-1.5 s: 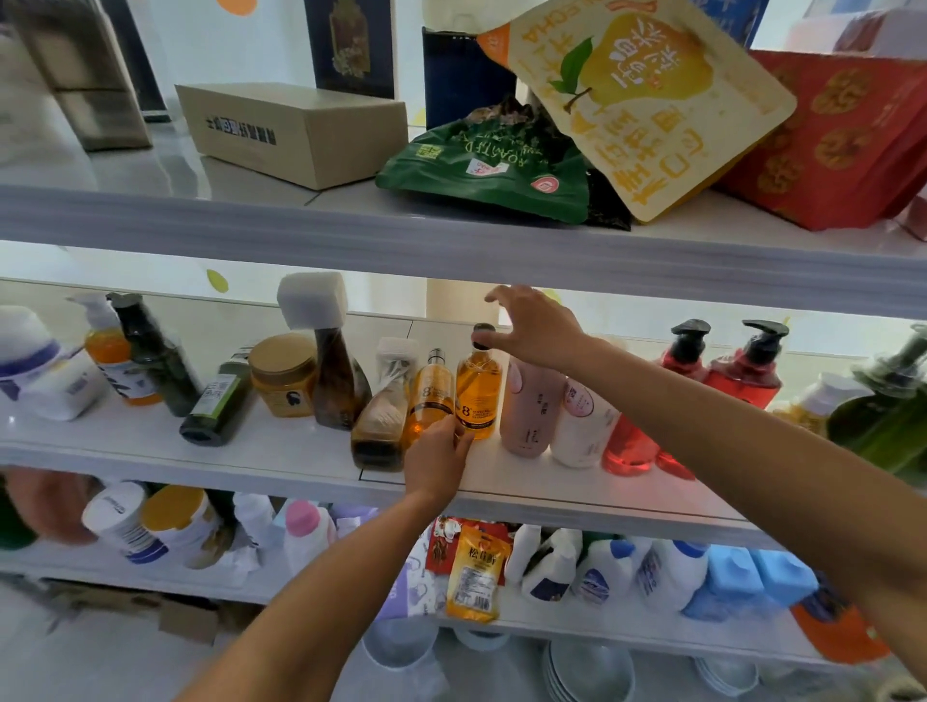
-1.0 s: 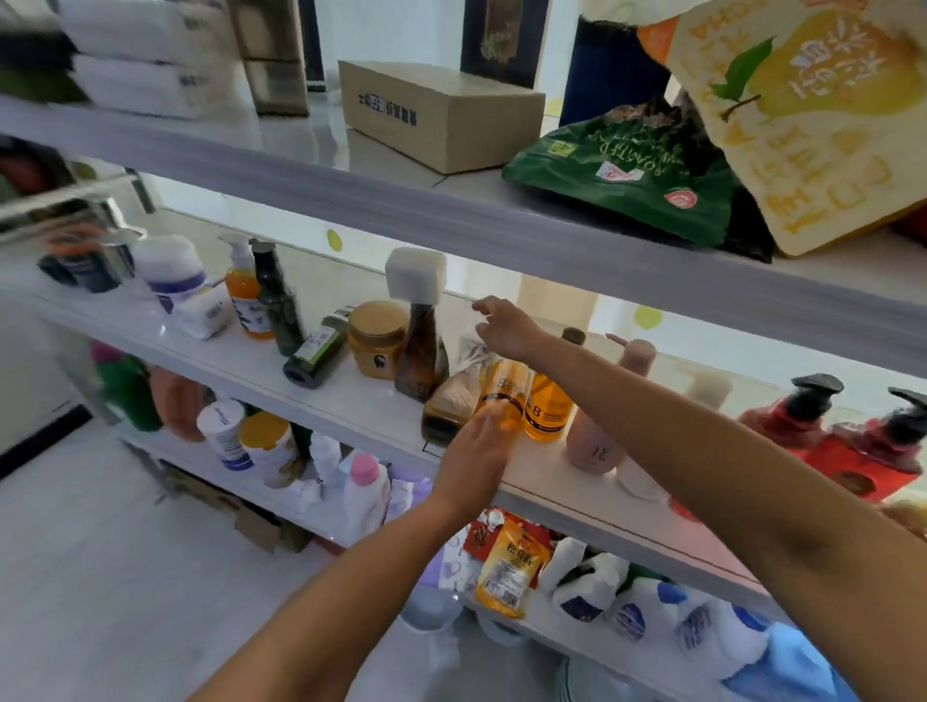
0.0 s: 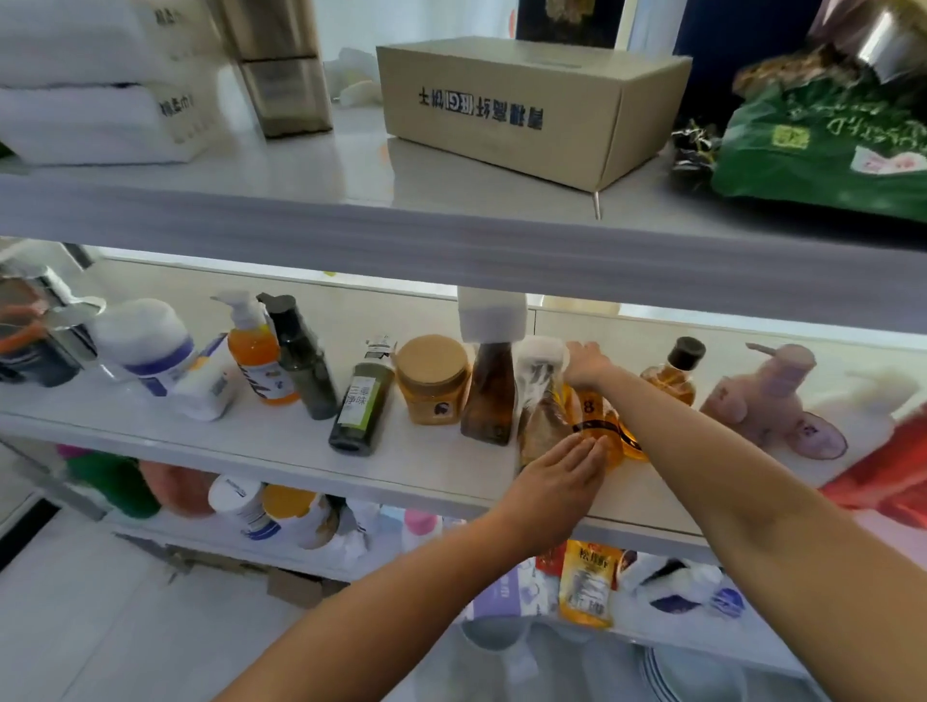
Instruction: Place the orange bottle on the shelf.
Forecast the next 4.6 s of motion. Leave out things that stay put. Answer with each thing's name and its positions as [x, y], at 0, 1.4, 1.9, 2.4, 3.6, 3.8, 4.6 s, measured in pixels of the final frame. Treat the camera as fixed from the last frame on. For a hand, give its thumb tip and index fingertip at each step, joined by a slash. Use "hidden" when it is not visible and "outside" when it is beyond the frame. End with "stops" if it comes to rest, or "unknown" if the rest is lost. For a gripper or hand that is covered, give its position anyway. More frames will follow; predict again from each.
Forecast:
amber bottle with black cap: [591, 412] [600, 395] stops
left hand: [568, 510]/[598, 460] [563, 503]/[587, 462] [562, 500]/[584, 460] [561, 498]/[586, 457] [545, 475]/[546, 410] [533, 493]/[542, 424] [519, 484]/[537, 424]
right hand: [560, 372]/[566, 352] [585, 356]/[591, 320] [598, 372]/[609, 330] [638, 395]/[625, 323] [567, 313]/[557, 315] [572, 314]/[552, 302] [553, 327]/[557, 307]

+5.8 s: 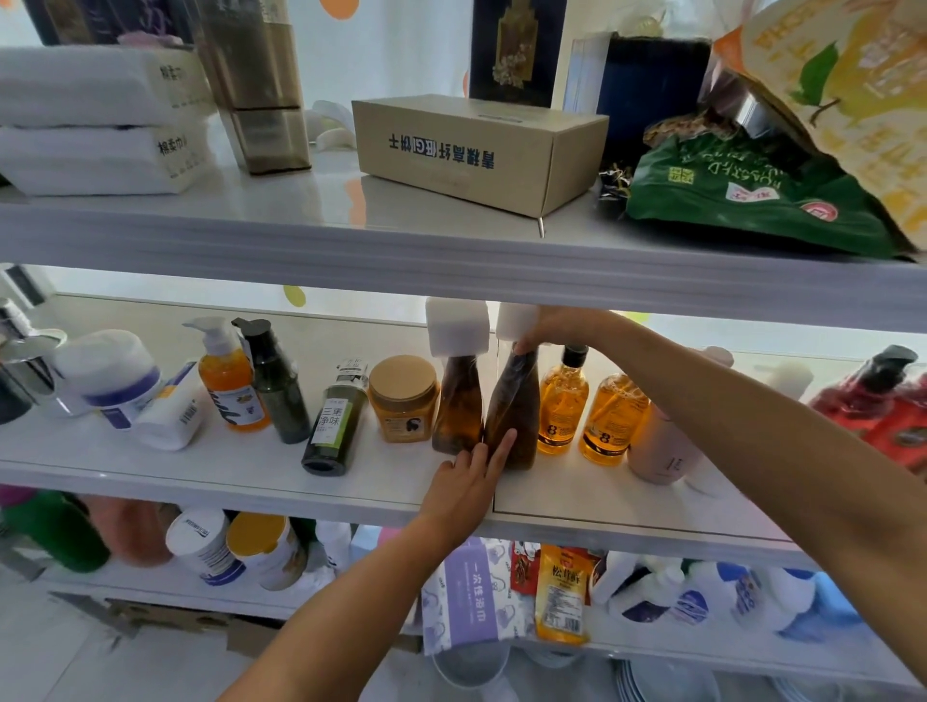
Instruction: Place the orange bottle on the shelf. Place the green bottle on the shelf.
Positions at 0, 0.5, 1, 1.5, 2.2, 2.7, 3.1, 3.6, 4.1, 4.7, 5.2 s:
dark green pump bottle with green label: [335, 426] [335, 426] [335, 426] [335, 426] [335, 426] [338, 423] [341, 421] [350, 420] [360, 415] [343, 382] [347, 383]
left hand: [487, 471]/[505, 424] [485, 475]/[509, 428] [482, 483]/[510, 432] [461, 503]/[491, 444] [377, 477]/[381, 423] [323, 490]/[327, 432] [313, 453]/[314, 417] [306, 463]/[314, 436] [304, 489]/[310, 443] [295, 449]/[297, 437] [280, 423]/[263, 392]
right hand: [519, 349]/[522, 312] [514, 363]/[518, 310] [515, 375]/[521, 301] [504, 380]/[511, 292] [398, 397]/[349, 339] [341, 382]/[354, 348] [348, 388]/[348, 361] [336, 364]/[357, 350] [346, 354]/[361, 340] [309, 335]/[329, 308] [305, 345]/[321, 315]

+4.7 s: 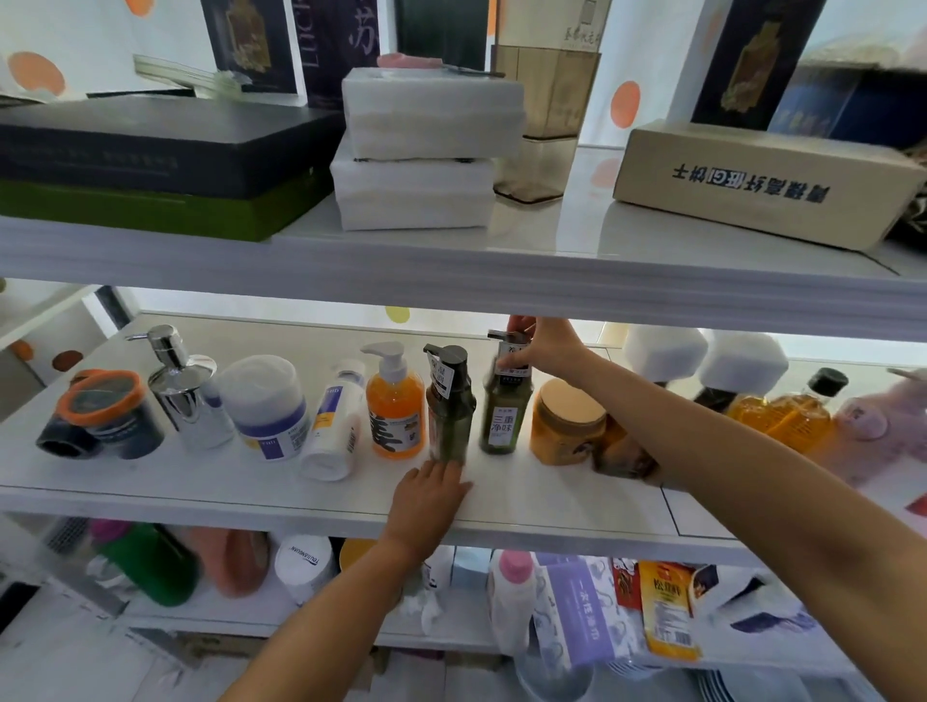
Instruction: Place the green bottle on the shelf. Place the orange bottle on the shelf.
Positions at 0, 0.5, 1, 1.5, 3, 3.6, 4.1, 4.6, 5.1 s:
dark green pump bottle with green label: [505, 405] [506, 407] [502, 424] stops
dark green pump bottle with black pump: [450, 411] [451, 411] [455, 407] [454, 409] [426, 422] stops
white lotion pump bottle with blue label: [335, 426] [335, 426] [335, 426] [335, 426] [337, 417] [339, 416] [337, 412] [343, 409] [343, 403]
left hand: [470, 477]/[461, 464] [448, 450]/[423, 418] [458, 444]/[428, 429] [441, 443]/[430, 437] [335, 424]/[326, 464] [340, 432]/[327, 449] [338, 435]/[328, 444] [337, 449]/[334, 439] [334, 447]/[330, 427]
right hand: [494, 360]/[510, 332] [493, 371]/[499, 339] [431, 373]/[454, 339] [451, 372]/[441, 340] [327, 385]/[345, 346] [386, 385]/[381, 366] [362, 388]/[372, 360] [342, 356]/[350, 308] [337, 339]/[352, 331]

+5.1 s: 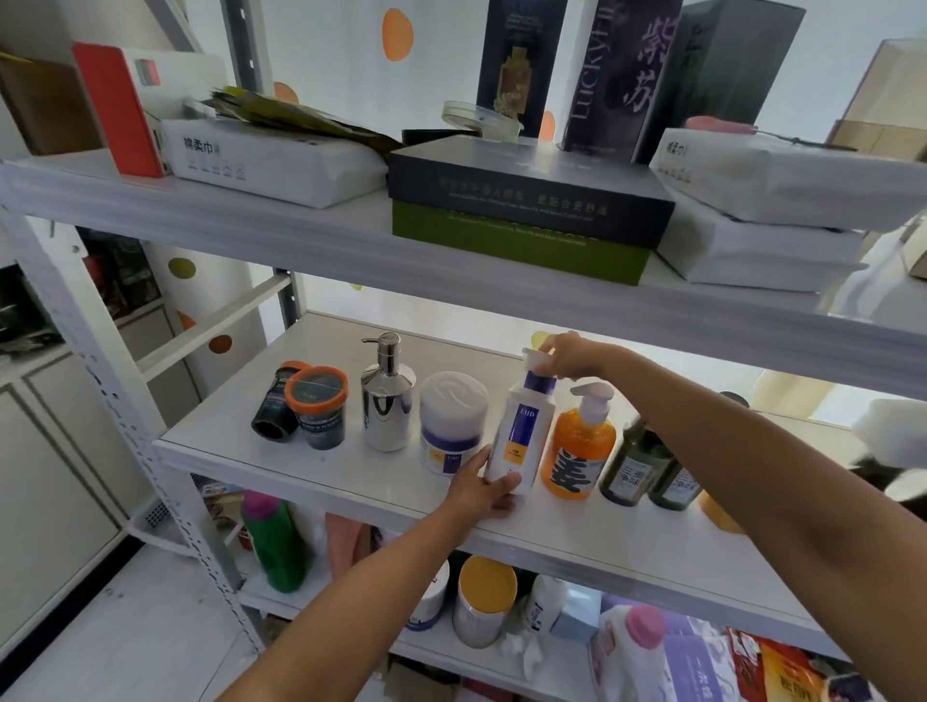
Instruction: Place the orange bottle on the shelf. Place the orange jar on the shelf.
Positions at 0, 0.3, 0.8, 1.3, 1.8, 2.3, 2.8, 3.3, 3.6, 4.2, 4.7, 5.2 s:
white tub with blue band: [453, 420] [453, 420] [453, 420] [451, 419] [458, 417] [463, 426] [465, 405] stops
left hand: [519, 473]/[506, 452] [521, 471]/[500, 442] [515, 479]/[501, 465] [462, 462]/[429, 459] [465, 458]/[435, 436] [453, 465]/[431, 451] [308, 422]/[300, 436] [278, 405]/[259, 411] [277, 405]/[271, 427] [267, 420]/[263, 410] [282, 429]/[265, 393] [280, 437]/[258, 398]
right hand: [534, 368]/[541, 362] [534, 377]/[534, 350] [526, 405]/[518, 366] [532, 400]/[529, 363] [444, 400]/[440, 353] [457, 428]/[442, 372] [328, 343]/[348, 289] [261, 376]/[289, 342] [287, 379]/[297, 361] [273, 385]/[268, 353] [259, 400]/[272, 347] [270, 401]/[322, 375]

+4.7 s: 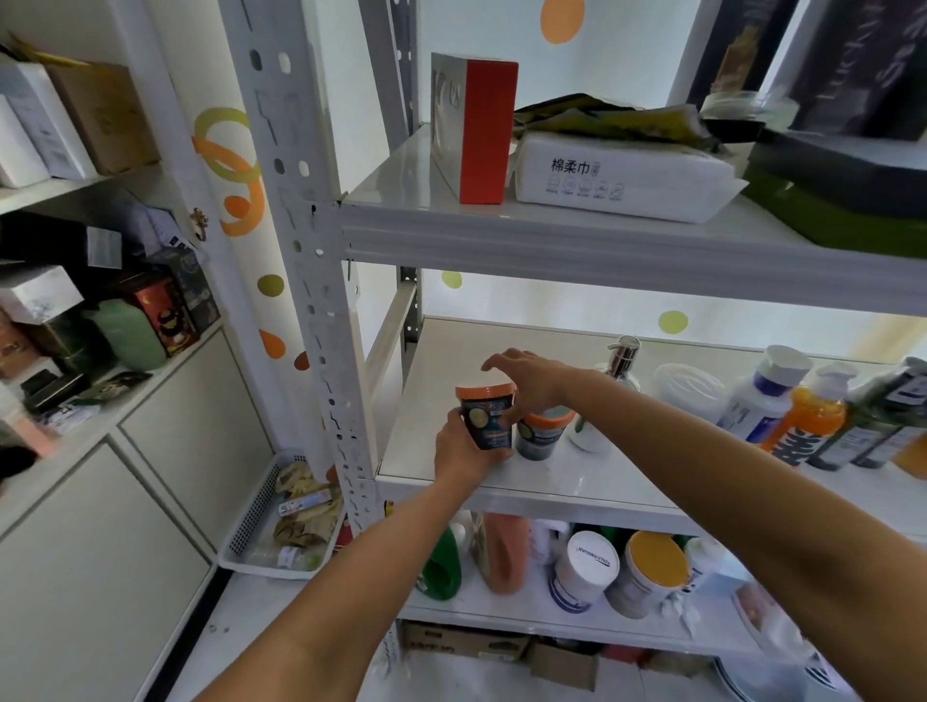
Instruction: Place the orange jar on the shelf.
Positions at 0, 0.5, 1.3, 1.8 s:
left hand: [512, 447]/[467, 412] [500, 454]/[460, 417] [476, 428]/[474, 380] [456, 407]/[461, 373]
right hand: [500, 421]/[482, 364] [514, 422]/[539, 386] [546, 429]/[527, 382] [471, 408]/[490, 379]

